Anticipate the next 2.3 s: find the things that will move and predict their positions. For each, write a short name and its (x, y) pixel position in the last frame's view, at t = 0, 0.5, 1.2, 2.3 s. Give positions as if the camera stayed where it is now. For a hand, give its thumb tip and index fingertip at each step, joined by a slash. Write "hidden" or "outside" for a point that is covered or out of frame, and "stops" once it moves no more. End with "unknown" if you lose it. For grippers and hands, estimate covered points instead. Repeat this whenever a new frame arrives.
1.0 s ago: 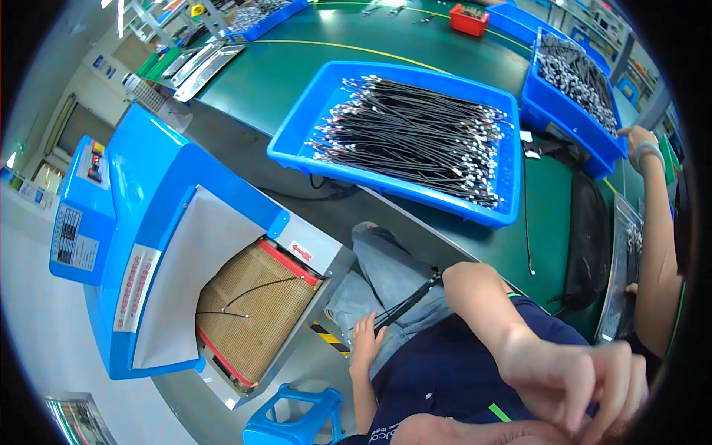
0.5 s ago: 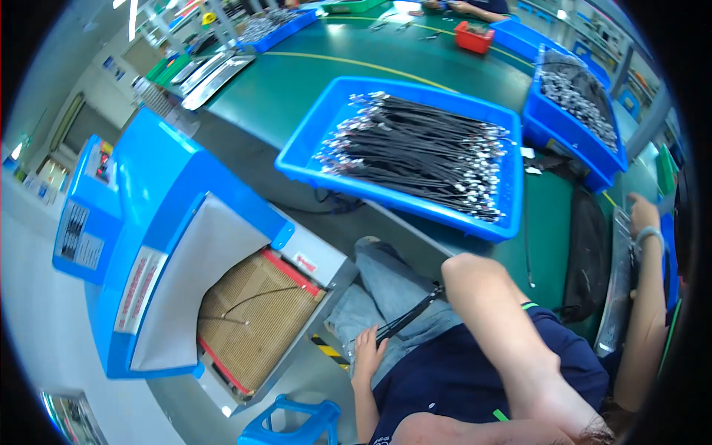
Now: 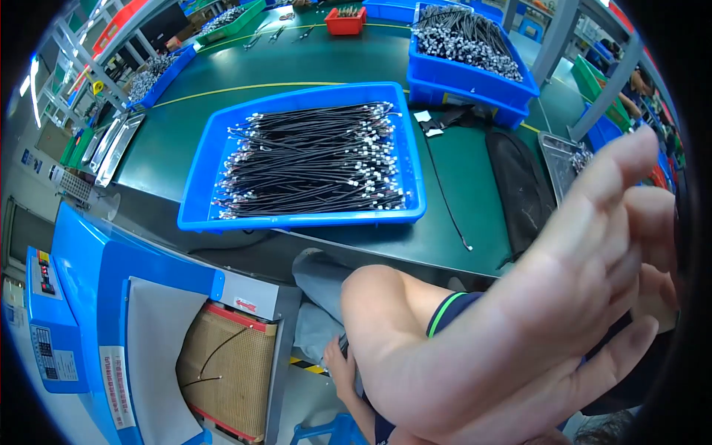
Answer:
left hand: (352, 346)/(338, 335) (350, 348)/(336, 338) (347, 347)/(343, 344) (317, 368)/(316, 364)
right hand: (612, 296)/(614, 318) (633, 338)/(632, 357) (340, 339)/(337, 333) (346, 296)/(341, 295)

